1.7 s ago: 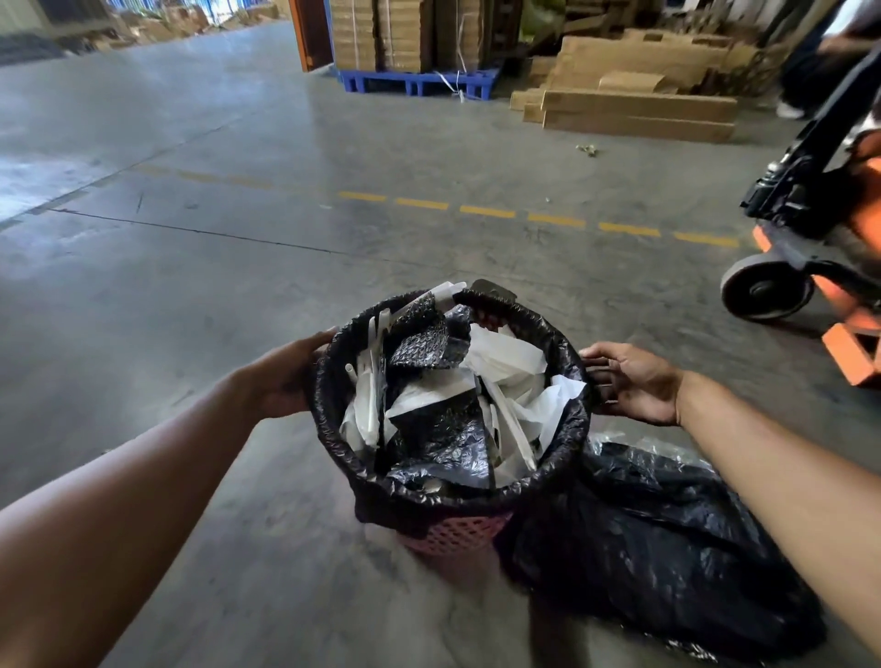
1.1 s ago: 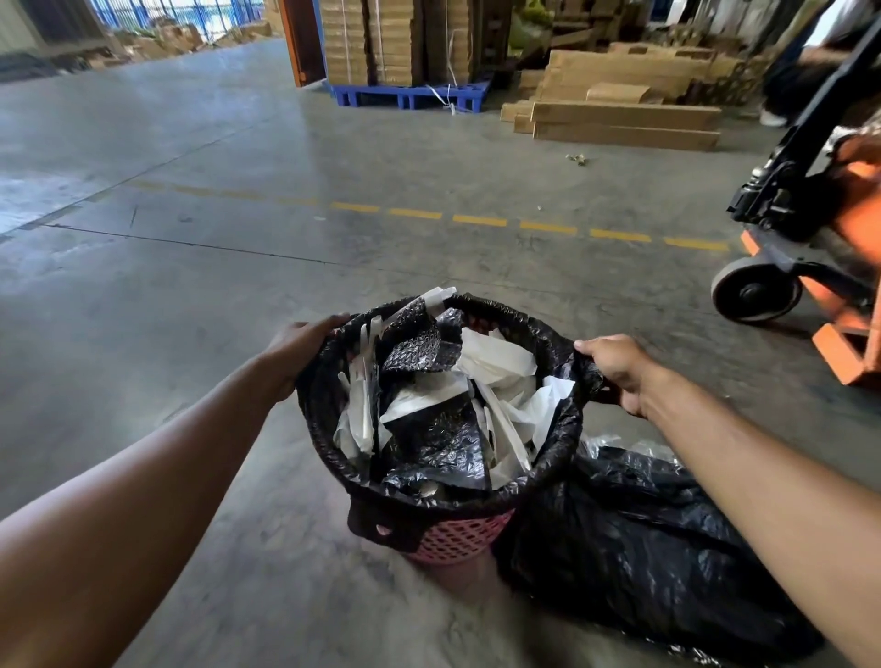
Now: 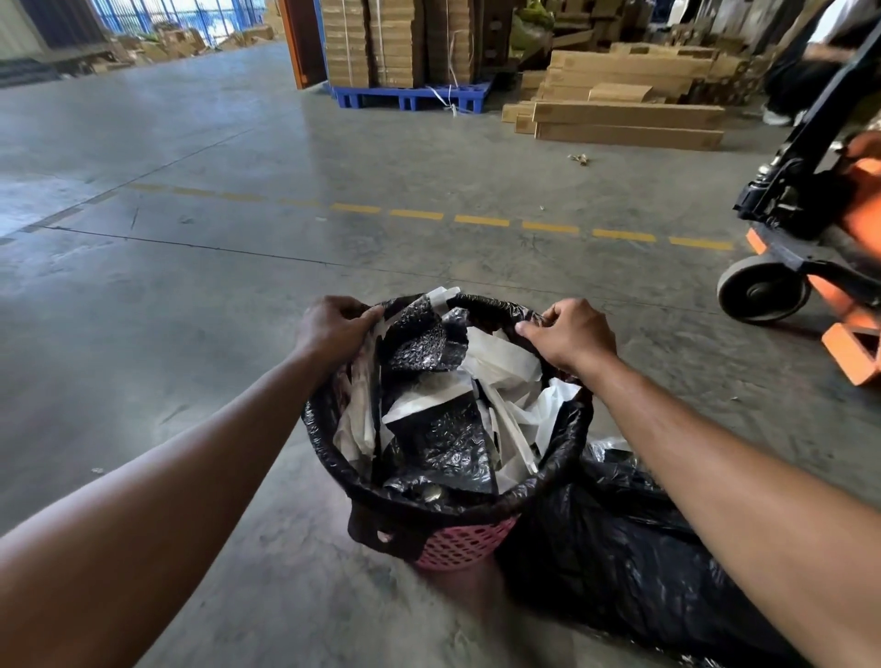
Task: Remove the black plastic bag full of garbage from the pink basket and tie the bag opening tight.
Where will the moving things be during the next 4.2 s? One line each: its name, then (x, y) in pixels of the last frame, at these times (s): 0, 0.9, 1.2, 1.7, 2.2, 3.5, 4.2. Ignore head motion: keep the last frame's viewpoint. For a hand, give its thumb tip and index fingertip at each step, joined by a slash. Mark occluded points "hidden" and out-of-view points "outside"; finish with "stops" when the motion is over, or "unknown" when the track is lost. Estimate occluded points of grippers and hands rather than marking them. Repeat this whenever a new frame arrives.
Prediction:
black bag full of garbage: (447, 410) (460, 423) (451, 414) (453, 391) (457, 421) (437, 436) (454, 429)
left hand: (384, 303)/(375, 317) (316, 389)/(298, 390) (306, 350)/(297, 366) (302, 236)/(304, 249) (487, 336)/(489, 308) (463, 292)/(461, 322) (465, 354)/(465, 346)
right hand: (517, 318)/(538, 331) (587, 434)/(580, 429) (634, 388)/(614, 382) (639, 280)/(658, 289) (475, 302)/(486, 304) (452, 401)/(469, 399) (475, 314)/(447, 296)

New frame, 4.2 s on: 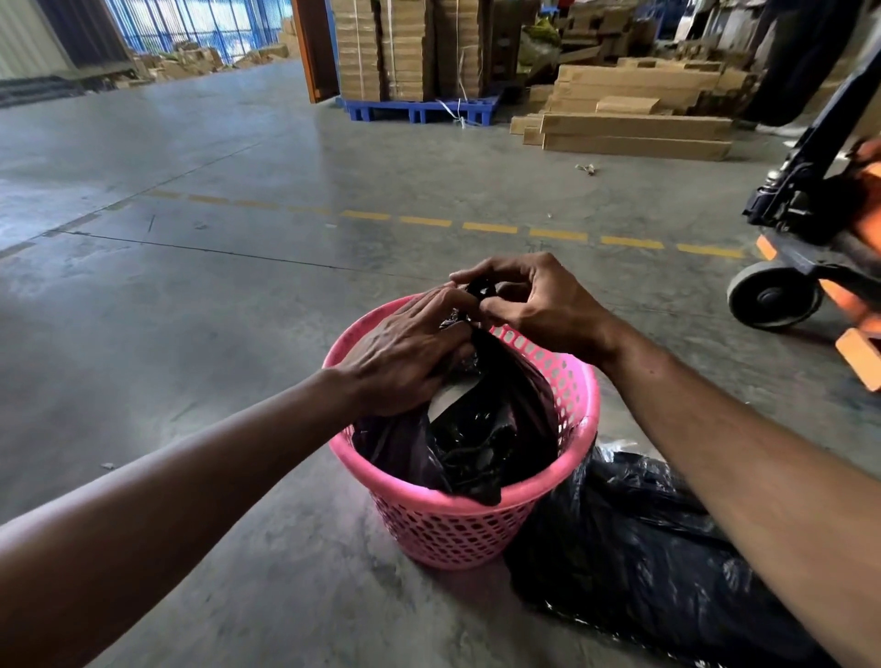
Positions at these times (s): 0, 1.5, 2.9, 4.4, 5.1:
black bag full of garbage: (461, 420) (461, 428) (458, 435) (471, 427) outside
left hand: (473, 343)/(473, 336) (434, 330)/(430, 358) (447, 333)/(465, 334) (458, 388)/(471, 371) outside
right hand: (484, 303)/(456, 286) (528, 327)/(527, 331) (489, 393)/(480, 393) (579, 382)/(581, 351) (340, 171)/(378, 15)

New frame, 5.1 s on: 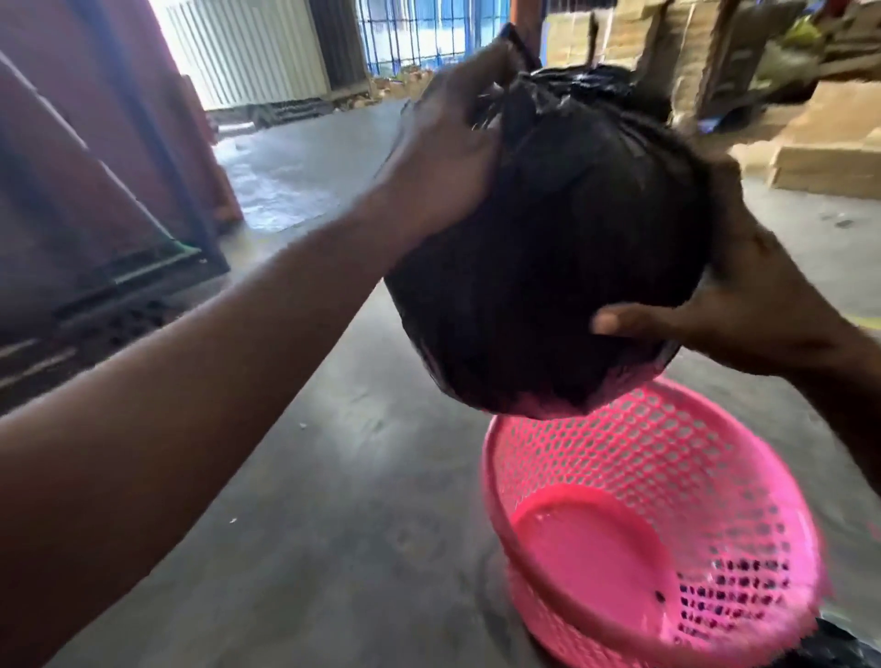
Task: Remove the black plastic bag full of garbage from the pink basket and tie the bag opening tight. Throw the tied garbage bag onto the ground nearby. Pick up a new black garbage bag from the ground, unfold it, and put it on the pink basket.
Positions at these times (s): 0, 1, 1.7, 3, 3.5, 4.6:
black bag full of garbage: (551, 248) (45, 317) (106, 345) (116, 342) hidden hidden
empty black garbage bag: (833, 647) (833, 647) (833, 647) (833, 647) (833, 647) outside
left hand: (523, 96)/(525, 87) (103, 280)/(105, 279) (122, 388)/(92, 376) (437, 330)/(449, 324) outside/(807, 597) outside/(776, 615)
right hand: (585, 302)/(651, 140) (158, 332)/(167, 289) (120, 353)/(149, 318) (469, 335)/(482, 326) outside outside

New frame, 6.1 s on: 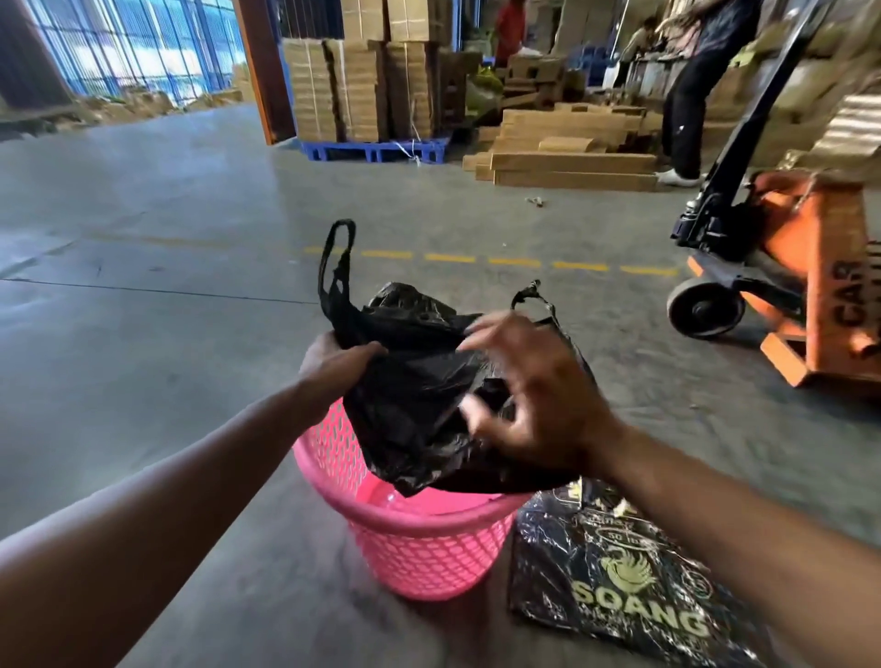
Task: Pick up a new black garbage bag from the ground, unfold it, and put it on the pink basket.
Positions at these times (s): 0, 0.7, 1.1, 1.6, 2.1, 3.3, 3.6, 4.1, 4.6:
empty black garbage bag: (440, 399) (422, 400) (426, 453) (426, 430) (427, 442) (421, 436) (413, 434) (421, 439) (427, 432)
left hand: (388, 348)/(379, 347) (384, 342)/(382, 341) (425, 419)/(419, 424) (317, 323)/(302, 309) (258, 385)/(277, 399) (273, 432)/(299, 357) (254, 452)/(266, 380) (359, 438)/(362, 429) (319, 468)/(342, 391)
right hand: (461, 403)/(463, 348) (469, 365)/(483, 351) (450, 443)/(468, 429) (525, 375)/(521, 361) (568, 355)/(572, 343) (459, 408)/(441, 363) (465, 414)/(440, 385) (482, 413)/(464, 409) (514, 424)/(552, 396)

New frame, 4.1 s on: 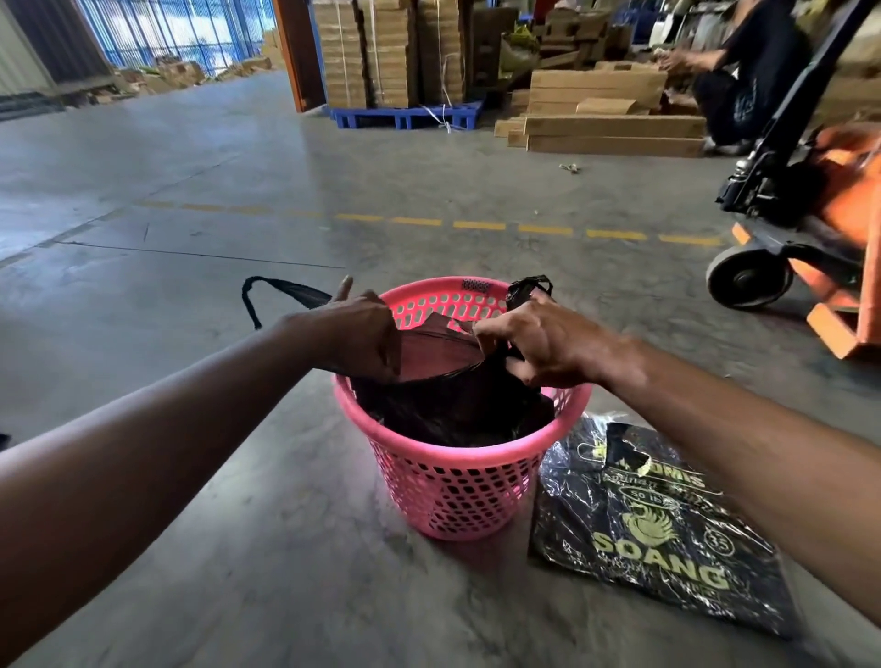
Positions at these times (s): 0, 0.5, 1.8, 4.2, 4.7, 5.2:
pink plastic basket: (461, 410) (461, 410) (461, 410) hidden (448, 422) (465, 400)
empty black garbage bag: (452, 386) (458, 378) (465, 394) hidden (447, 392) (465, 366)
left hand: (394, 380)/(396, 373) (359, 400)/(378, 338) (332, 381)/(352, 343) unknown
right hand: (512, 359)/(496, 354) (543, 370)/(584, 343) (607, 422)/(606, 349) unknown

